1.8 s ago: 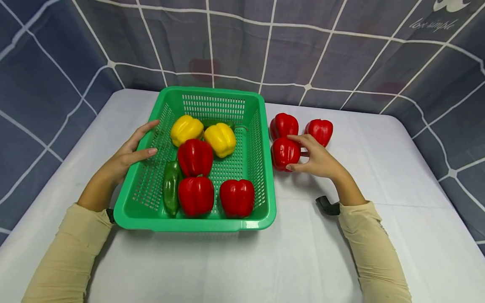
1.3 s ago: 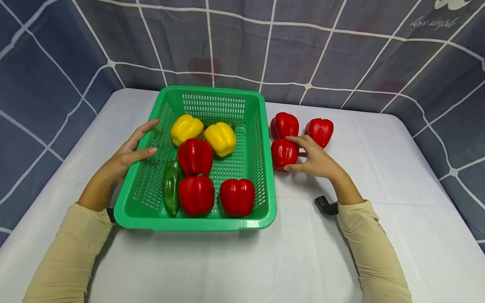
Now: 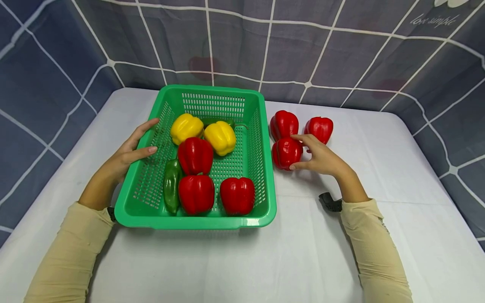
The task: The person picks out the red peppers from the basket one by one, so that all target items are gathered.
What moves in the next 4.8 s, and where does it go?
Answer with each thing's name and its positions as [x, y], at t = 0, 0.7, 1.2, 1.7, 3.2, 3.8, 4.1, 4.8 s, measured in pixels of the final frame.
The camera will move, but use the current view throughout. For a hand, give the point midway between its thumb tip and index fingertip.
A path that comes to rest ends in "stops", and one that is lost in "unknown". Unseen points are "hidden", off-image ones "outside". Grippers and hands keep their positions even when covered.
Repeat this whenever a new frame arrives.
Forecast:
right hand: [290, 152] [291, 152] [289, 149] [285, 144] [208, 120] [183, 139] [185, 151] [185, 156]

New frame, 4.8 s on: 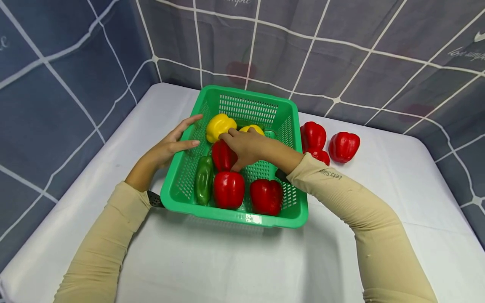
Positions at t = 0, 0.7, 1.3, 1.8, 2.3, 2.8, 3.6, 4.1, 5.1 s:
red bell pepper: [225, 156] [225, 154] [231, 140] [247, 134] [270, 133] [296, 136] [327, 138] [351, 146] [361, 161]
right hand: [222, 154] [220, 151] [227, 137] [244, 131] [270, 129] [297, 131] [331, 136] [352, 144] [362, 161]

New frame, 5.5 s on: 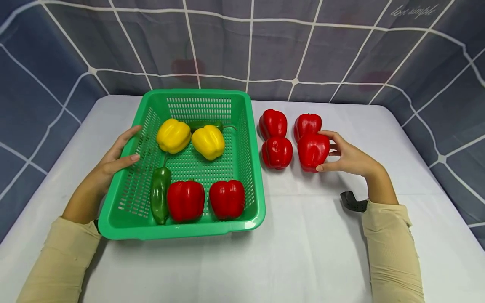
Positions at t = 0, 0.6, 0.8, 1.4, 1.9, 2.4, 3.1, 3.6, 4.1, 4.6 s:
right hand: [317, 150] [313, 154] [313, 154] [312, 151] [315, 150] [318, 148] [307, 138] [258, 149] [223, 177] [222, 192]

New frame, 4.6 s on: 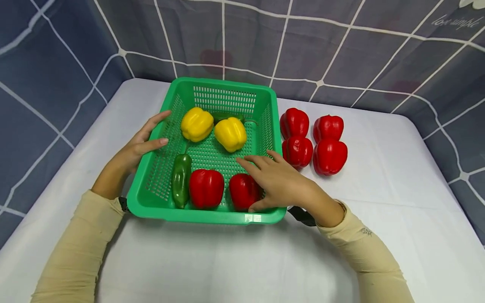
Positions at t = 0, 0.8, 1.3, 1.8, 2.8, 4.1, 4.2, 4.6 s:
red bell pepper: [244, 192] [239, 178] [238, 172] [237, 171] [242, 161] [305, 168] [304, 173] [301, 179]
right hand: [242, 186] [239, 177] [236, 174] [235, 174] [244, 160] [309, 170] [309, 175] [302, 179]

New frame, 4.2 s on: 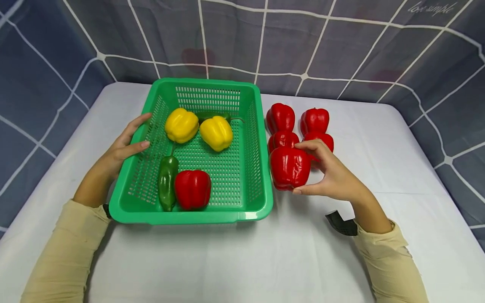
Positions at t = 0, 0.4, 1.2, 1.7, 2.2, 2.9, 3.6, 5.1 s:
red bell pepper: [289, 167] [288, 174] [284, 177] [285, 178] [286, 176] [287, 177] [280, 175] [280, 175]
right hand: [295, 169] [289, 174] [282, 180] [286, 181] [289, 179] [290, 179] [291, 176] [247, 151]

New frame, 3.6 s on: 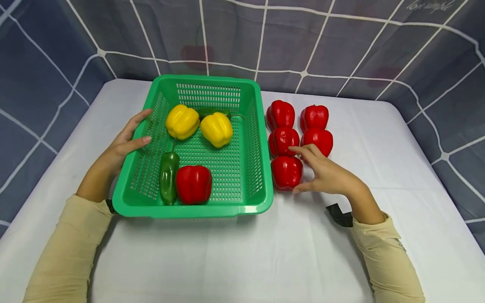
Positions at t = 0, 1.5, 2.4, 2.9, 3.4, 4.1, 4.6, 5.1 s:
red bell pepper: [194, 184] [194, 184] [194, 184] [193, 182] [193, 180] [192, 178] [192, 175] [200, 171]
right hand: [291, 172] [248, 147] [194, 180] [193, 183] [190, 181] [186, 177] [187, 174] [195, 170]

